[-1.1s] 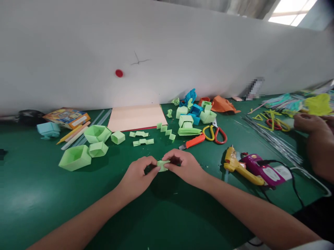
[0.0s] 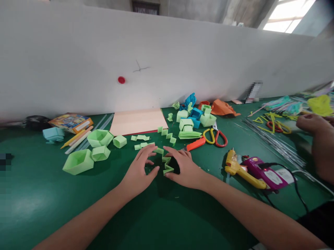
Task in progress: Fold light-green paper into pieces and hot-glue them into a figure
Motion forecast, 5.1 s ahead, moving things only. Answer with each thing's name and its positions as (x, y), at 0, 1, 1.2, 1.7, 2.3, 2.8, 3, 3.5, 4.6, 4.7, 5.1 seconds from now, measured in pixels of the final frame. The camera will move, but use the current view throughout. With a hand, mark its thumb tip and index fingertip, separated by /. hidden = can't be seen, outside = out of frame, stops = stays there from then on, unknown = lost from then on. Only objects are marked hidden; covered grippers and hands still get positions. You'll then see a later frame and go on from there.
long light-green zigzag paper strip: (166, 162) (162, 169) (163, 167) (163, 173) (164, 157) (163, 148) (163, 134) (167, 137) (171, 142) (171, 142) (169, 140)
left hand: (156, 166)/(159, 147) (155, 163)/(158, 162) (155, 163)/(158, 162) (161, 176)/(166, 171) (159, 164)/(160, 146) (149, 141)/(153, 136) (150, 130)/(154, 127) (160, 136)/(162, 123) (160, 140)/(161, 139) (160, 139)/(162, 138) (160, 135)/(163, 133)
right hand: (167, 175)/(163, 148) (164, 177)/(159, 154) (166, 174)/(160, 155) (166, 172)/(160, 157) (172, 163)/(165, 145) (178, 159)/(169, 141) (179, 150)/(177, 133) (170, 149)/(174, 130) (180, 150)/(177, 130) (179, 150)/(177, 130) (173, 150)/(176, 130)

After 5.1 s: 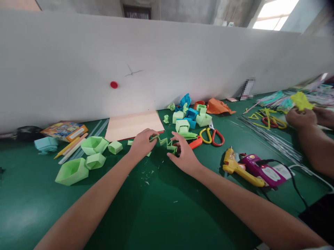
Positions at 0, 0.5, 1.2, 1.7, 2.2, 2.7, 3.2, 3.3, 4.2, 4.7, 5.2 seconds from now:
long light-green zigzag paper strip: (165, 143) (162, 143) (162, 146) (160, 147) (142, 157) (141, 168) (143, 175) (143, 175) (142, 174) (141, 177) (141, 177)
short light-green zigzag paper strip: hidden (168, 138) (168, 145) (168, 150) (165, 148) (165, 148) (164, 154) (163, 157) (165, 161) (161, 138) (159, 139)
left hand: (156, 139)/(159, 136) (161, 141)/(163, 132) (164, 154)/(166, 140) (163, 152)/(166, 138) (147, 158)/(151, 150) (146, 169)/(151, 161) (149, 178)/(153, 162) (149, 177)/(153, 161) (147, 175)/(152, 166) (144, 186)/(146, 159) (142, 188)/(136, 157)
right hand: (169, 153)/(172, 133) (171, 155)/(169, 134) (171, 155)/(168, 136) (171, 155)/(169, 136) (161, 167)/(165, 129) (162, 168)/(159, 133) (163, 168)/(160, 135) (162, 170)/(157, 139) (160, 165)/(166, 164) (156, 142)/(159, 142) (160, 153)/(154, 130)

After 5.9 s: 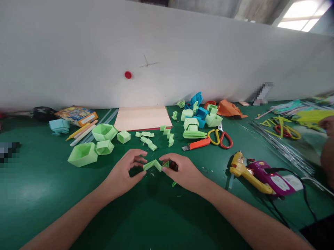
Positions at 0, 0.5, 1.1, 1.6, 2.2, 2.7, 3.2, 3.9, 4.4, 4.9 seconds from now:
long light-green zigzag paper strip: (158, 167) (160, 175) (157, 177) (159, 179) (156, 173) (159, 175) (157, 177) (157, 179) (157, 178) (155, 176)
left hand: (144, 169)/(147, 155) (151, 173)/(153, 171) (152, 180)/(155, 166) (149, 173)/(156, 171) (154, 174)/(151, 181) (150, 176)/(159, 174) (154, 181)/(154, 185) (154, 174)/(155, 172) (155, 179)/(156, 174) (153, 179)/(154, 178)
right hand: (163, 168)/(159, 161) (159, 175)/(157, 169) (158, 187)/(158, 168) (157, 185)/(157, 153) (156, 177)/(156, 170) (162, 176)/(159, 175) (162, 179)/(162, 183) (163, 177)/(161, 178) (162, 180)/(162, 179) (158, 182)/(160, 180)

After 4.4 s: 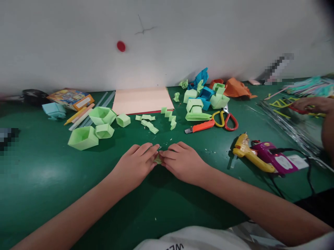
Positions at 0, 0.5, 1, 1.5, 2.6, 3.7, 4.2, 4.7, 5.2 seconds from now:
long light-green zigzag paper strip: (158, 159) (156, 158) (154, 160) (157, 158) (172, 134) (162, 145) stops
yellow hot glue gun: (246, 151) (246, 151) (246, 151) (246, 151) (246, 151) (246, 151) (246, 151) (243, 151) (220, 152)
left hand: (156, 160)/(157, 156) (153, 160)/(155, 159) (151, 165)/(154, 156) (155, 157)/(157, 160) (150, 151)/(155, 142) (139, 150)/(146, 146) (87, 138)/(60, 127) (82, 140)/(67, 129) (114, 150)/(120, 140)
right hand: (163, 161)/(163, 160) (159, 163)/(161, 161) (158, 161)/(159, 160) (161, 157)/(159, 159) (176, 143)/(170, 121) (193, 144)/(181, 138) (247, 161)/(254, 148) (256, 162)/(249, 157) (230, 163)/(227, 154)

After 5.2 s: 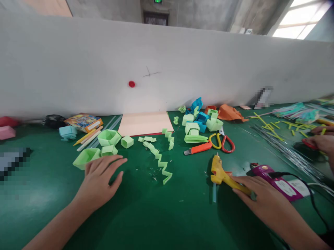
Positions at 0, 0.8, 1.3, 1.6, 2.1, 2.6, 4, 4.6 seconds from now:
long light-green zigzag paper strip: (163, 167) (163, 167) (163, 167) (163, 167) (163, 167) (167, 186) (161, 188) (161, 188)
yellow hot glue gun: (222, 176) (213, 173) (210, 169) (210, 168) (225, 158) (212, 152) (196, 177) (196, 178)
small light-green paper box: (109, 151) (109, 151) (109, 151) (114, 157) (120, 160) stops
flat folded light-green paper piece: (150, 147) (148, 155) stops
left hand: (119, 171)/(125, 161) (138, 152)/(140, 153) unknown
right hand: (234, 188)/(230, 178) (227, 182)/(219, 165) (219, 176)/(212, 164) (218, 176)/(211, 163) (228, 164)/(215, 165) (214, 156)/(203, 167) (197, 186)/(198, 200) (198, 187)/(196, 201)

